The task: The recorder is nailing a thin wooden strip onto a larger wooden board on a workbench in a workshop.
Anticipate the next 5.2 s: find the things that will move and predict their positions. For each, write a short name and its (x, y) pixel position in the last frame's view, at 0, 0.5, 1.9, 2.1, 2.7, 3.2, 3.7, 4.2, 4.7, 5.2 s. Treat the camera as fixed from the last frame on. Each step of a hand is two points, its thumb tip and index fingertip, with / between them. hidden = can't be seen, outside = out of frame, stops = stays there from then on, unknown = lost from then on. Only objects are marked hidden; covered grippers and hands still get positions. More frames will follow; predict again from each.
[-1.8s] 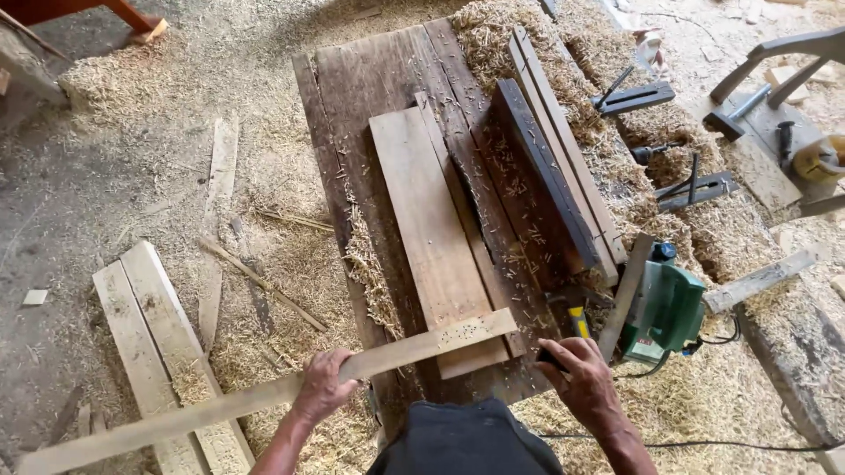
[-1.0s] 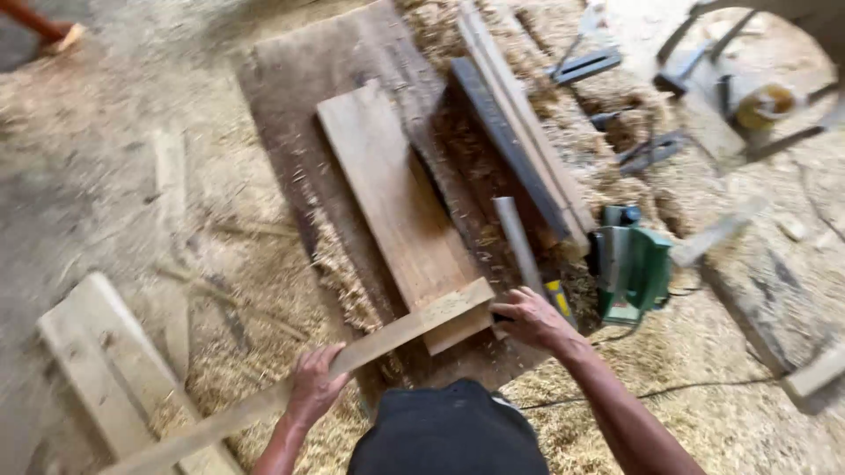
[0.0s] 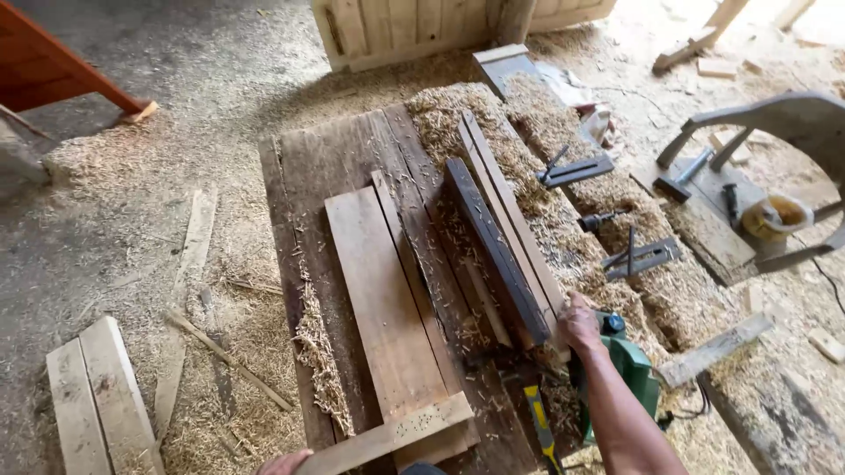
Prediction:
long pale wooden slat with nail holes: (383, 439) outside outside outside (252, 447) (253, 438) (263, 425) (274, 425) (281, 430) (323, 437)
thin wooden strip with square end: (519, 218) (522, 211) hidden outside outside outside (347, 320) (352, 314) (353, 294) (358, 309)
left hand: (306, 466)/(318, 440) (310, 468)/(311, 432) outside outside outside/(199, 472) outside/(159, 459) outside/(157, 458) outside/(171, 456) outside/(183, 451) (265, 420)/(259, 388)

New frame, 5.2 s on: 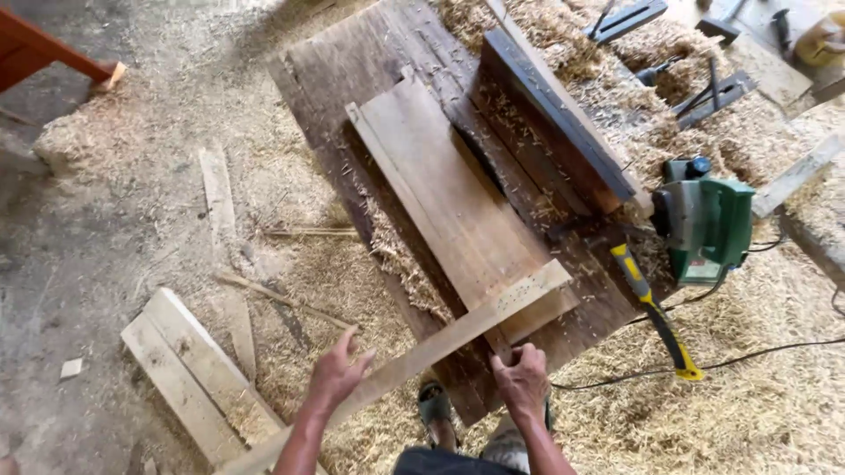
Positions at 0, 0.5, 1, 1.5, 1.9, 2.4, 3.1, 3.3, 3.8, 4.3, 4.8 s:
long pale wooden slat with nail holes: (396, 372) (396, 372) (401, 370) (400, 377) (411, 373) (418, 362) (408, 377) (409, 377) (434, 367) (344, 406) (344, 406)
thin wooden strip with square end: (426, 231) (416, 216) (417, 223) (420, 228) (424, 222) (429, 226) (427, 224) (424, 209) (420, 212) (405, 204) (410, 233)
claw hammer with yellow and black handle: (644, 297) (644, 297) (644, 297) (644, 297) (644, 297) (644, 297) (644, 297) (644, 297) (644, 297) (630, 292) (615, 400)
left hand: (376, 353)/(355, 327) (461, 241)/(401, 232) (457, 241)/(400, 225) (431, 236)/(406, 222) (436, 233)/(408, 217) (444, 234)/(410, 216) (446, 250)/(414, 226) (456, 252)/(425, 222) (500, 257)/(471, 219) (493, 255)/(464, 224) (487, 265)/(463, 234)
right hand: (494, 356)/(517, 352) (489, 364)/(513, 354) (509, 279)/(517, 261) (500, 262)/(507, 261) (500, 254)/(514, 264) (502, 256)/(514, 264) (509, 260)/(519, 268) (512, 263)/(522, 270) (509, 267)/(512, 276) (621, 301)/(648, 303) (593, 409)/(585, 418)

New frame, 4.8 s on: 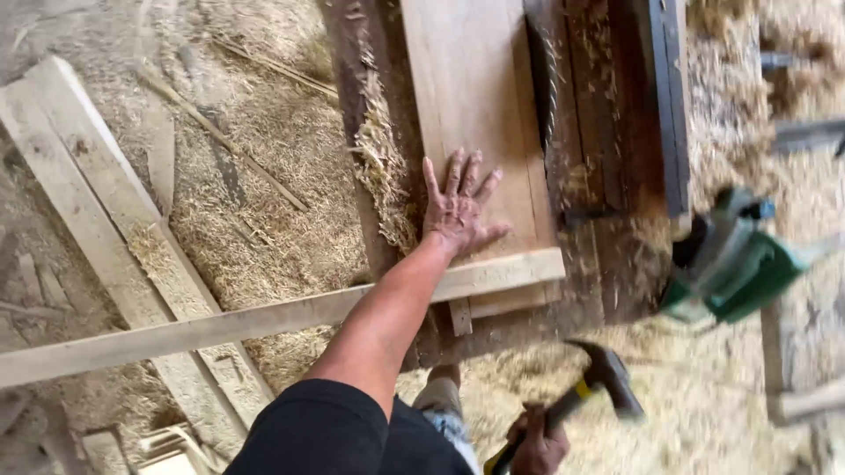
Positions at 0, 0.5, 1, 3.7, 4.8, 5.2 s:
thin wooden strip with square end: (429, 139) (431, 139) (429, 140) (415, 166) (403, 140) (399, 130)
claw hammer with yellow and black handle: (568, 402) (487, 397) (506, 401) (613, 256) outside outside
left hand: (510, 225)/(496, 169) (510, 227)/(496, 168) (509, 221)/(493, 162) (430, 62)/(425, 33) (452, 52)/(408, 10) (431, 55)/(401, 8)
right hand: (543, 403)/(530, 403) (460, 438)/(472, 430) (466, 389)/(461, 409) (586, 288)/(583, 274) (493, 21)/(491, 18) outside

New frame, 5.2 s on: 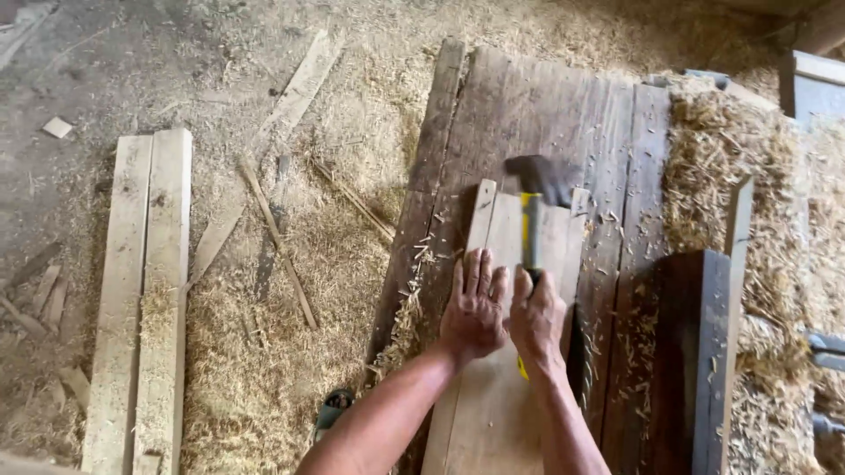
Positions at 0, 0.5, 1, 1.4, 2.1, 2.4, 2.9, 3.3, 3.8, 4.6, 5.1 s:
thin wooden strip with square end: (453, 350) (453, 361) (458, 378) (509, 399) stops
thin wooden strip with angled tip: (733, 317) (733, 317) (733, 317) (733, 317) (733, 317) (784, 358) (771, 360) (685, 409) outside outside (450, 378)
claw hammer with yellow and black handle: (531, 257) (521, 260) outside outside outside stops
left hand: (508, 306)/(498, 258) (504, 300)/(500, 258) (514, 338)/(505, 279) outside outside outside outside outside outside outside/(216, 450) outside/(198, 463)
right hand: (521, 267)/(527, 270) (511, 277)/(522, 285) outside outside outside outside outside outside outside outside outside

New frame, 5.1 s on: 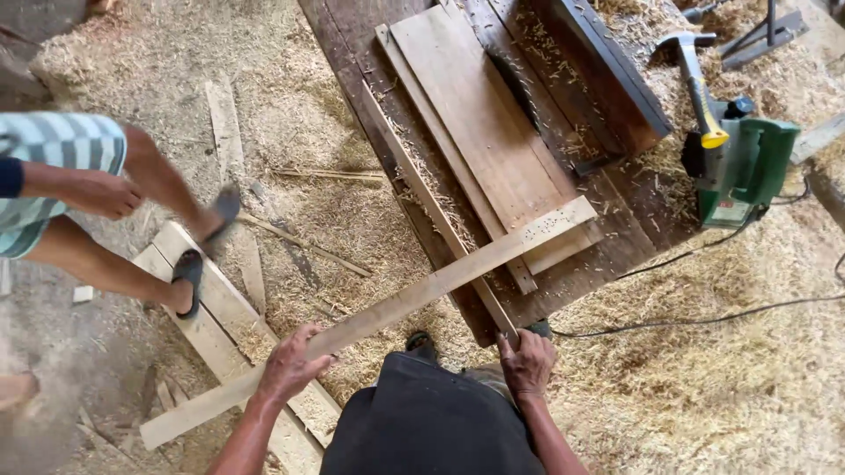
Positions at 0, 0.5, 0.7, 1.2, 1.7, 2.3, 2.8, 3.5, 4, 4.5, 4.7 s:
long pale wooden slat with nail holes: (370, 321) (375, 318) (374, 316) (375, 321) (378, 320) (379, 341) (379, 341) (379, 341) (379, 341) (379, 341) (392, 327)
thin wooden strip with angled tip: (438, 214) (459, 173) (459, 160) (452, 173) (442, 170) (449, 175) (444, 160) (443, 134) (445, 146) (453, 161) (453, 161)
claw hammer with yellow and black handle: (698, 90) (698, 90) (698, 90) (698, 90) (698, 90) (698, 90) (698, 90) (681, 116) (712, 110) (568, 182) (572, 178)
left hand: (329, 362)/(317, 335) (332, 359)/(318, 338) (332, 359)/(318, 335) (334, 363)/(319, 337) (340, 356)/(325, 338) (438, 232)/(418, 204) (495, 177)/(469, 148) (496, 170)/(446, 140) (478, 153)/(412, 156) (434, 200)/(404, 187) (396, 304)/(365, 280)
right hand: (499, 337)/(516, 334) (499, 296)/(515, 291) (501, 280)/(519, 272) (511, 303)/(528, 300) (514, 305)/(532, 305) (514, 312)/(533, 313) (511, 340)/(533, 332) (678, 129)/(691, 123) (690, 136)/(698, 131) (577, 199)/(575, 173) (585, 230)/(583, 212)

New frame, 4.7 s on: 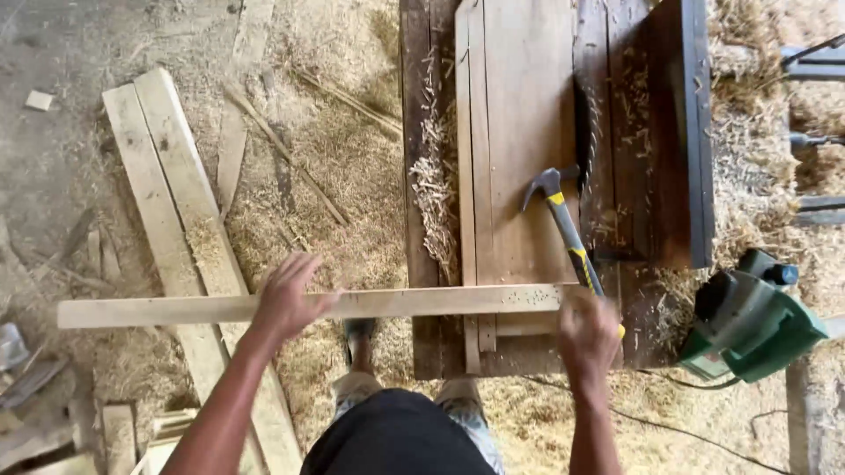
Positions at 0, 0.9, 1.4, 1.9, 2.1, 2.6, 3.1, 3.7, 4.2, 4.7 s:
long pale wooden slat with nail holes: (330, 306) (316, 298) (320, 297) (319, 300) (319, 298) (308, 312) stops
thin wooden strip with angled tip: (466, 185) (437, 196) (406, 198) (417, 202) (416, 197) (423, 207) (425, 225) (421, 203) (408, 177) (411, 173)
claw hammer with yellow and black handle: (577, 251) (577, 251) (577, 251) (577, 251) (577, 251) (577, 251) (572, 267) (532, 209) (458, 138) (454, 129)
left hand: (344, 292)/(326, 250) (291, 316)/(305, 283) (294, 319)/(306, 285) (297, 315)/(309, 284) (294, 314)/(307, 283) (396, 272)/(386, 238) (445, 205)/(414, 179) (433, 205)/(411, 184) (427, 208)/(415, 175) (424, 207)/(415, 172)
right hand: (564, 318)/(574, 300) (438, 340)/(457, 322) (436, 350)/(449, 333) (430, 351)/(443, 335) (428, 350)/(442, 333) (427, 356)/(448, 336) (581, 320)/(602, 296) (528, 243)/(526, 250) (466, 157)/(458, 170) (459, 154)/(454, 175)

